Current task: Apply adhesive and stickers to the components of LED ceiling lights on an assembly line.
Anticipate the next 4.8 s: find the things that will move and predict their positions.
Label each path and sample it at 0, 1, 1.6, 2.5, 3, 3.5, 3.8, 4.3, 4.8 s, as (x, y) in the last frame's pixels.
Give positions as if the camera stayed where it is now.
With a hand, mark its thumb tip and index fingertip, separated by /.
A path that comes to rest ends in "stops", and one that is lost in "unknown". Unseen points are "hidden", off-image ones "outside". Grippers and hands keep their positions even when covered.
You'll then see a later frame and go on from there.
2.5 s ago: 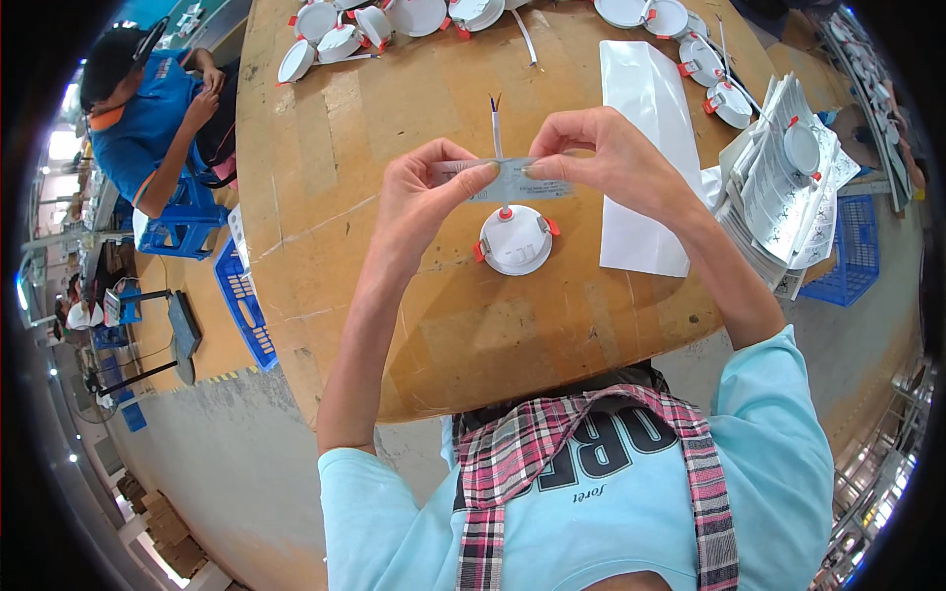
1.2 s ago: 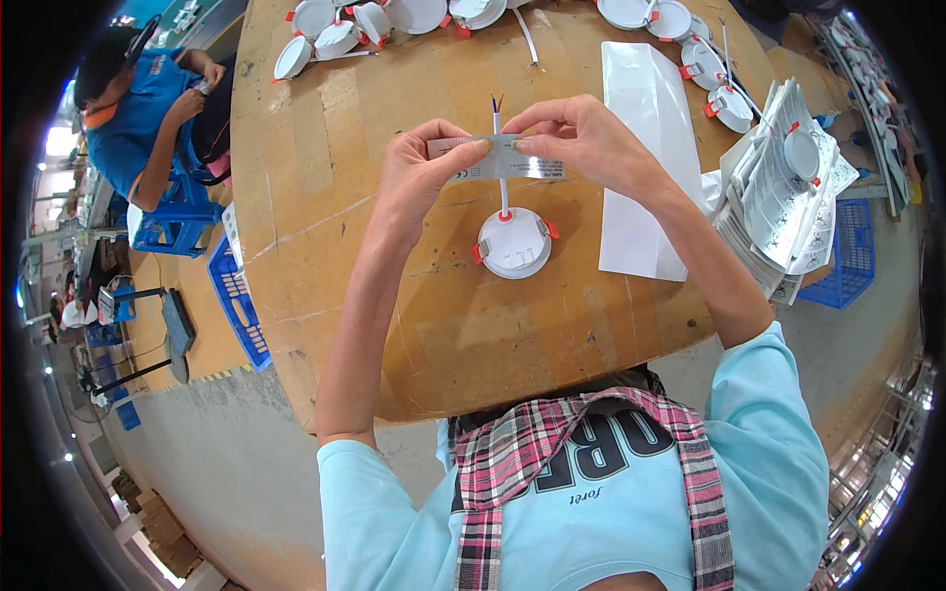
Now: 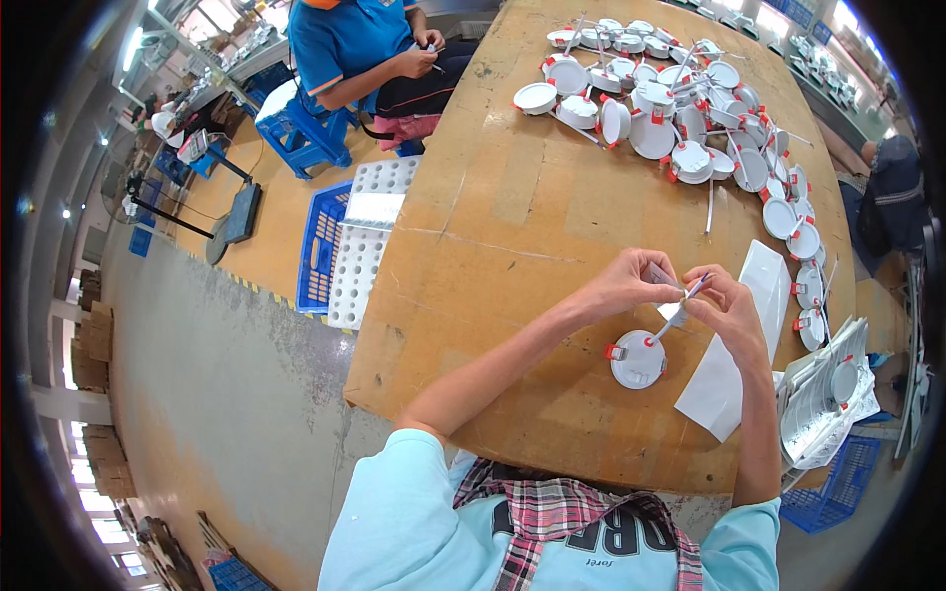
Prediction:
silver printed label sticker: (676, 300) (680, 300) (670, 325) (675, 308) (679, 317) (650, 359) (681, 338) (674, 311) (673, 304)
left hand: (682, 296)/(672, 292) (653, 349)/(649, 321) (680, 312)/(701, 310) (661, 262)/(671, 264) (704, 295)/(696, 282) (694, 265)/(690, 250) (690, 310)/(678, 296) (674, 299)/(661, 294) (672, 291)/(660, 287)
right hand: (687, 304)/(691, 304) (693, 301)/(696, 303) (683, 324)/(689, 316) (689, 314)/(695, 306) (685, 313)/(693, 304) (670, 367)/(683, 361) (693, 342)/(697, 333) (691, 314)/(693, 297) (690, 304)/(686, 293)

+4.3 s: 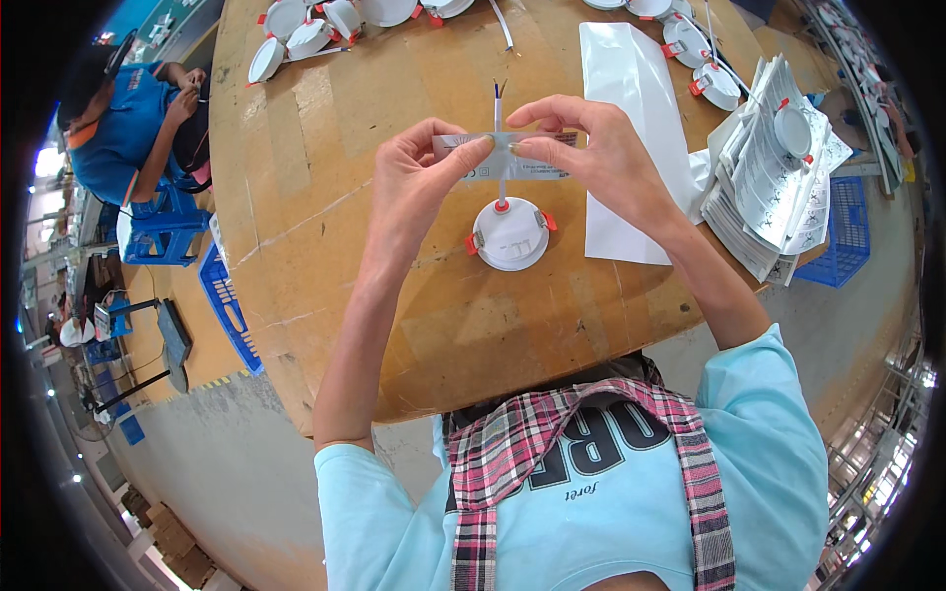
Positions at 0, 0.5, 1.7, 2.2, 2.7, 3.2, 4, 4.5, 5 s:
silver printed label sticker: (504, 157) (504, 148) (500, 147) (508, 147) (503, 172) (509, 155) (501, 138) (501, 131) (504, 127)
round white LED downlight with red clips and cable: (510, 233) (510, 233) (510, 233) (513, 231) (515, 238) (515, 229) (513, 222) (509, 217) (511, 213)
left hand: (490, 145)/(478, 148) (488, 137)/(477, 141) (483, 135)/(479, 141) (494, 131)/(493, 138) (494, 140)/(520, 114) (502, 140)/(510, 136) (470, 133)/(482, 134) stops
right hand: (524, 148)/(520, 126) (522, 136)/(515, 126) (536, 125)/(525, 125) (511, 140)/(525, 137) (517, 174)/(521, 158) (529, 159)/(530, 143) (520, 125)/(518, 123) (523, 120)/(522, 114) (522, 115)/(524, 112)

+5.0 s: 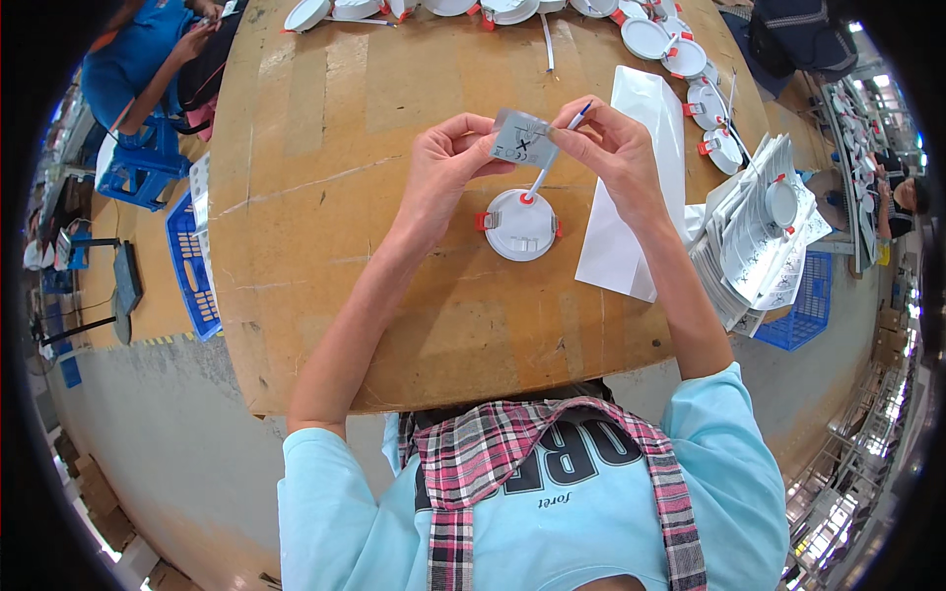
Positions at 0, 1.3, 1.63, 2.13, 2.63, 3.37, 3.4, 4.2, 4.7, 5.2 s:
silver printed label sticker: (532, 142) (511, 143) (506, 150) (515, 180) (505, 164) (502, 141) (501, 141) (502, 141) (513, 145) (521, 164)
round white LED downlight with red clips and cable: (520, 225) (500, 212) (517, 224) (500, 221) (500, 221) (500, 221) (500, 221) (500, 221) (502, 225) (506, 231)
left hand: (497, 134)/(508, 136) (543, 100)/(539, 90) (518, 103)/(518, 93) (504, 104)/(501, 78) (503, 159)/(484, 160) (495, 123)/(482, 130) (495, 122)/(482, 130) (498, 124)/(487, 130) (493, 110)/(484, 108) (487, 104)/(497, 87)
right hand: (554, 136)/(555, 133) (542, 134)/(535, 102) (536, 151)/(542, 143) (547, 182)/(549, 172) (537, 161)/(535, 150) (528, 129)/(520, 125) (527, 130)/(518, 124) (551, 123)/(537, 121) (528, 138)/(538, 140) (541, 159)/(545, 150)

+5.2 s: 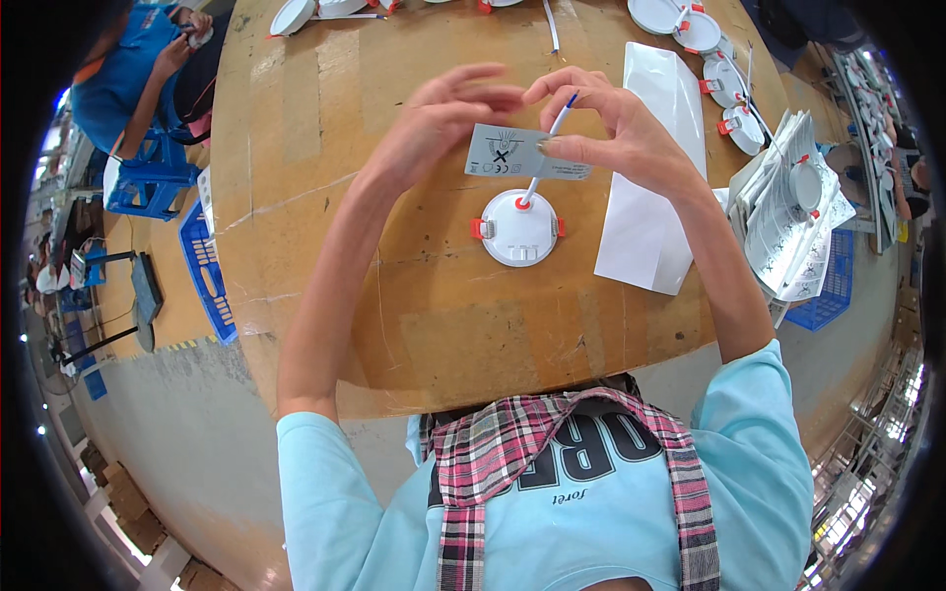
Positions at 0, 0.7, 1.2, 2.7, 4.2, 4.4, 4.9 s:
silver printed label sticker: (531, 155) (531, 148) (522, 134) (524, 133) (525, 136) (524, 133) (516, 131)
round white LED downlight with red clips and cable: (519, 228) (523, 223) (518, 216) (504, 207) stops
left hand: (490, 93)/(501, 73) (533, 139)/(543, 131) (511, 130)/(515, 122) (478, 103)/(495, 104) (484, 97)/(518, 103) (508, 99)/(531, 103) (510, 111)/(516, 121)
right hand: (552, 149)/(556, 139) (561, 156)/(560, 142) (546, 133)/(554, 121) (548, 129)/(550, 122) (543, 141)/(550, 127) stops

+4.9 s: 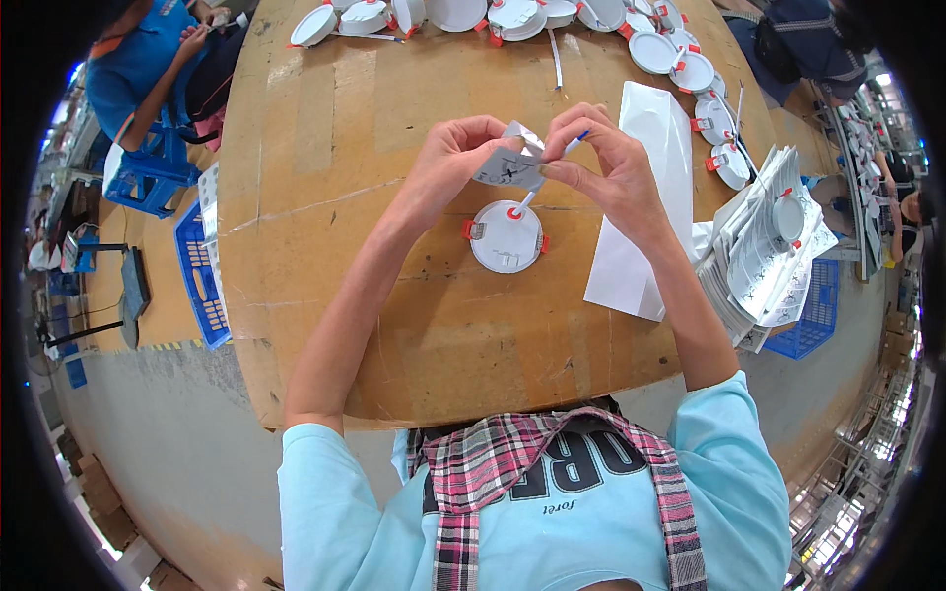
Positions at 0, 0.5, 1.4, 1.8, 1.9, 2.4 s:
silver printed label sticker: (519, 163) (513, 154) (505, 161) (483, 214) (499, 192) (506, 166)
round white LED downlight with red clips and cable: (506, 236) (501, 234) (497, 212) (508, 237) (501, 232) (503, 203)
left hand: (514, 143)/(518, 153) (493, 157)/(509, 143) (519, 126)/(504, 118) (502, 124)/(494, 124) (498, 108)/(500, 119) (493, 149)/(483, 150)
right hand: (542, 176)/(552, 165) (540, 163)/(538, 136) (510, 146)/(520, 143) (508, 199)/(511, 185) (519, 180)/(516, 179) (528, 152)/(520, 151)

